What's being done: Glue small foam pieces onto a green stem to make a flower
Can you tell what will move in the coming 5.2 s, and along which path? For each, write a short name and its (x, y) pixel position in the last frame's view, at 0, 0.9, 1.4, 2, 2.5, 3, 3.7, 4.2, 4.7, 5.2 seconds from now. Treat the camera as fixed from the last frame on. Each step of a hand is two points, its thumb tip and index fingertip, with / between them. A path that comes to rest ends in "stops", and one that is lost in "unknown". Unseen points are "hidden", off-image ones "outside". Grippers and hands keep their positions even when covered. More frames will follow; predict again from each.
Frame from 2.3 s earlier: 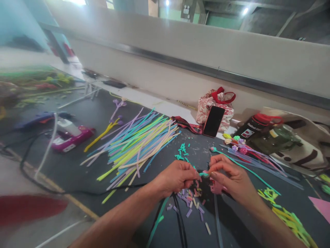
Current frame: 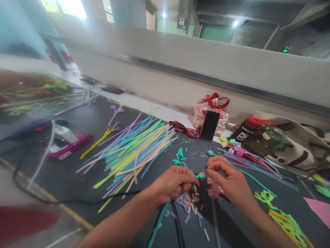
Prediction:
green stem with pink bud: (167, 205) (169, 204) (169, 204) (169, 205) (170, 205) (178, 193) (179, 192) (176, 194) stops
left hand: (198, 179)/(195, 184) (196, 177)/(196, 182) (194, 177)/(193, 182) (194, 180)/(193, 185) (192, 177)/(192, 182) (192, 176)/(192, 183) (193, 175)/(194, 183) (197, 174)/(193, 179) (197, 175)/(194, 181) (194, 173)/(194, 179)
right hand: (208, 171)/(211, 177) (198, 168)/(197, 167) (204, 174)/(199, 163) (202, 183)/(198, 181) (202, 190)/(193, 163) (198, 179)/(193, 166) (198, 179)/(194, 174) (201, 180)/(193, 171) (202, 178)/(196, 170) (201, 176)/(196, 165)

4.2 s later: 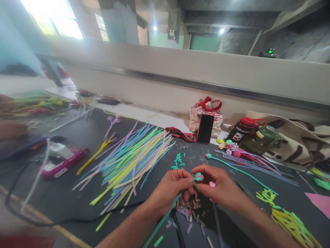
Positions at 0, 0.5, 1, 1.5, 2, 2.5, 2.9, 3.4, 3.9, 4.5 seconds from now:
green stem with pink bud: (175, 202) (175, 202) (176, 203) (171, 215) (167, 220) (168, 218) (168, 213) (161, 211) (165, 206) (170, 205)
pink hot glue gun: (212, 186) (212, 186) (212, 186) (212, 186) (212, 186) (212, 186) (212, 186) (212, 186) (212, 186) (219, 189)
left hand: (195, 180)/(191, 184) (194, 180)/(192, 187) (192, 178)/(193, 184) (198, 187)/(191, 194) (199, 191)/(194, 198) (201, 190)/(194, 197) (195, 179)/(190, 184) (187, 171)/(184, 175) (184, 171)/(186, 174) (187, 172)/(189, 176)
right hand: (199, 185)/(191, 176) (200, 183)/(194, 175) (200, 181)/(193, 170) (207, 192)/(200, 173) (202, 193)/(194, 190) (200, 194)/(194, 188) (220, 194)/(216, 188) (210, 188)/(213, 194) (224, 190)/(225, 192) (231, 199)/(226, 189)

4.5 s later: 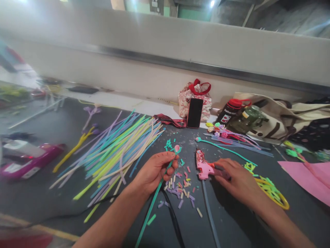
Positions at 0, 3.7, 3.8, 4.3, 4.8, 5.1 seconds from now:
pink hot glue gun: (204, 167) (212, 167) (209, 166) (201, 160) (194, 146) (194, 146)
left hand: (175, 156)/(178, 159) (171, 152)/(172, 155) (170, 151)/(171, 153) (167, 147)/(167, 149) (173, 151)/(173, 156) (173, 158)/(172, 155)
right hand: (217, 175)/(213, 167) (215, 177)/(206, 176) (212, 174)/(209, 165) (209, 168)/(207, 158) (186, 161)/(180, 165) (185, 158)/(182, 160)

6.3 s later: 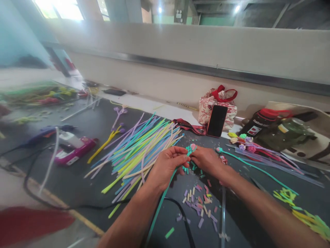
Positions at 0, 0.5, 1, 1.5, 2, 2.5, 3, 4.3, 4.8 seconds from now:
green stem with pink bud: (166, 192) (168, 195) (169, 197) (170, 198) (170, 201) (168, 205) (166, 208) (167, 206) (171, 202)
small green foam piece: hidden hidden (196, 166) (196, 166) (199, 167) (208, 169) (205, 173) (203, 172) (206, 169)
left hand: (190, 158)/(187, 153) (194, 161)/(191, 158) (195, 161)/(190, 157) (197, 163)/(192, 159) (199, 165)/(194, 161) (203, 172)/(199, 172) (201, 177)/(199, 176) (199, 172)/(200, 176) (201, 167)/(198, 173)
right hand: (192, 157)/(190, 159) (207, 166)/(204, 167) (197, 164)/(200, 164) (197, 168)/(197, 171) (203, 167)/(202, 170) (215, 168)/(213, 171) (211, 172)/(208, 174) (211, 170)/(208, 172) (216, 166)/(210, 165)

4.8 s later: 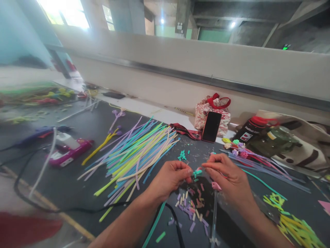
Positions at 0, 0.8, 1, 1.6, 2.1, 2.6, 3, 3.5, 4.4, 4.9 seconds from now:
green stem with pink bud: (163, 205) (165, 205) (165, 205) (172, 189) (182, 177) (176, 204) (167, 200) (166, 202) (171, 203) (171, 203)
left hand: (193, 170)/(191, 176) (195, 170)/(190, 176) (193, 167)/(189, 178) (192, 168)/(186, 161) (190, 178)/(191, 164) (198, 176)/(198, 189) (193, 170)/(186, 175) (191, 169)/(187, 171) (195, 173)/(190, 176) (196, 174)/(191, 177)
right hand: (207, 169)/(201, 169) (197, 168)/(194, 168) (198, 165)/(194, 166) (196, 169)/(192, 167) (193, 178)/(192, 169) (199, 180)/(194, 172) (206, 172)/(206, 176) (200, 179)/(199, 183) (200, 174)/(197, 171) (196, 173)/(196, 178)

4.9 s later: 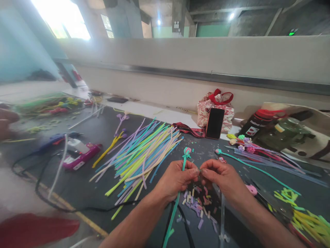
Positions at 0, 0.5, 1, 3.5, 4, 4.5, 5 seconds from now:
pink hot glue gun: (250, 188) (250, 188) (250, 188) hidden hidden (246, 179) (221, 177)
small green foam piece: (200, 172) (203, 174) (206, 173) (198, 175) (199, 176) (200, 174) (203, 175)
left hand: (200, 171)/(196, 175) (202, 174)/(197, 178) (203, 173)/(194, 179) (199, 177)/(191, 181) (199, 178)/(191, 182) (198, 175)/(190, 178) (200, 174)/(191, 177)
right hand: (200, 170)/(201, 175) (203, 172)/(203, 178) (240, 187)/(235, 172) unknown

